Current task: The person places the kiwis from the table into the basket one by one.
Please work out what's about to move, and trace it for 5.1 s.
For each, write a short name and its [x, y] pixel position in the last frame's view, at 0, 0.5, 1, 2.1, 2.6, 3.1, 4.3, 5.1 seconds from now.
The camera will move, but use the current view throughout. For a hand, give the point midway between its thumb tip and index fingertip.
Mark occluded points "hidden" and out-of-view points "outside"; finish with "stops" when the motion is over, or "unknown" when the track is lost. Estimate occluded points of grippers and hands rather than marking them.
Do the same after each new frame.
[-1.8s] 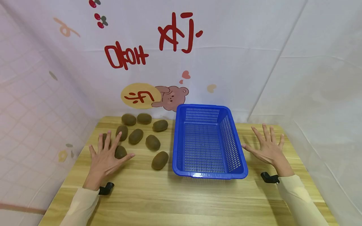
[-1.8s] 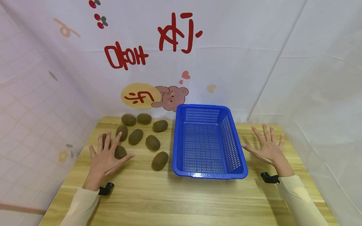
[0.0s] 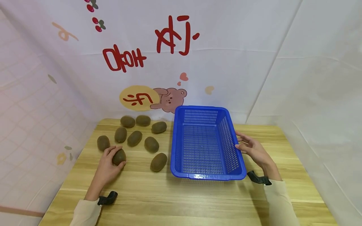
brown kiwi: [119, 157] [120, 155] [128, 149] [151, 136] [164, 135] [178, 134] [206, 140] [206, 140]
left hand: [122, 155] [124, 154] [130, 149] [155, 136] [168, 135] [182, 135] [172, 136] [166, 154]

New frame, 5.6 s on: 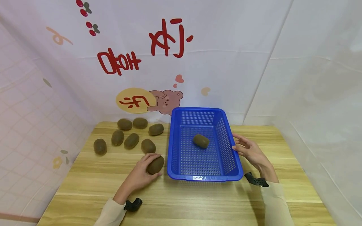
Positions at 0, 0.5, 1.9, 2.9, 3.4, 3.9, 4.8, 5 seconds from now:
brown kiwi: [156, 165] [155, 165] [157, 148] [167, 135] [175, 131] [181, 132] [189, 170] [189, 170]
left hand: [161, 165] [160, 165] [161, 148] [170, 134] [179, 130] [185, 131] [175, 129] [172, 130]

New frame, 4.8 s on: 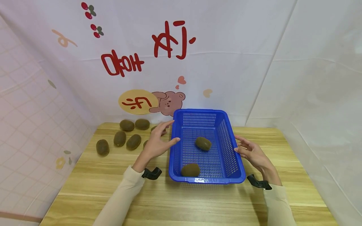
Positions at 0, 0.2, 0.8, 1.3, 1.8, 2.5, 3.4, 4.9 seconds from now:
brown kiwi: [145, 144] [145, 144] [145, 144] [145, 144] [150, 147] [149, 147] [157, 139] [178, 130]
left hand: [177, 130] [174, 131] [164, 138] [158, 145] [154, 147] [154, 146] [161, 138] [182, 129]

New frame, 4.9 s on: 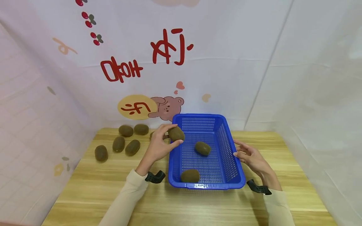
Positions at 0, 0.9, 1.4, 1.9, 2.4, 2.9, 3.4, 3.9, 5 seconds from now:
brown kiwi: [176, 134] [218, 174] stops
brown kiwi: [132, 148] [132, 148] [132, 148] [132, 148] [132, 148] [132, 148] [133, 146] [133, 146] [143, 137]
left hand: [180, 134] [177, 133] [168, 134] [156, 135] [144, 138] [139, 141] [134, 145] [135, 144] [145, 136]

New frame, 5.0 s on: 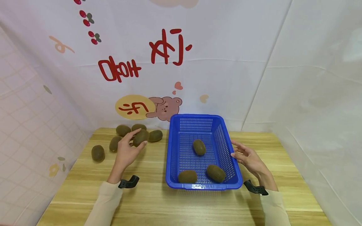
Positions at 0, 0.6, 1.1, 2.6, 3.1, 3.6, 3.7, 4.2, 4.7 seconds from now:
brown kiwi: [141, 137] [149, 133] [159, 132] [210, 160] stops
left hand: [143, 136] [152, 131] [162, 130] [179, 134] [169, 130] [155, 131] [152, 131] [139, 136] [124, 138]

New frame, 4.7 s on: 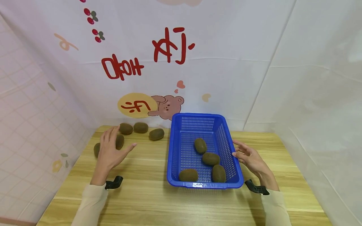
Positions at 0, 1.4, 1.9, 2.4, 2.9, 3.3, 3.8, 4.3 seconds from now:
brown kiwi: [97, 150] [99, 150] [100, 149] [101, 147] [107, 145] [113, 142] [122, 141] [133, 140]
left hand: [126, 135] [101, 148] [101, 148] [102, 146] [107, 143] [114, 141] [123, 140] [135, 139]

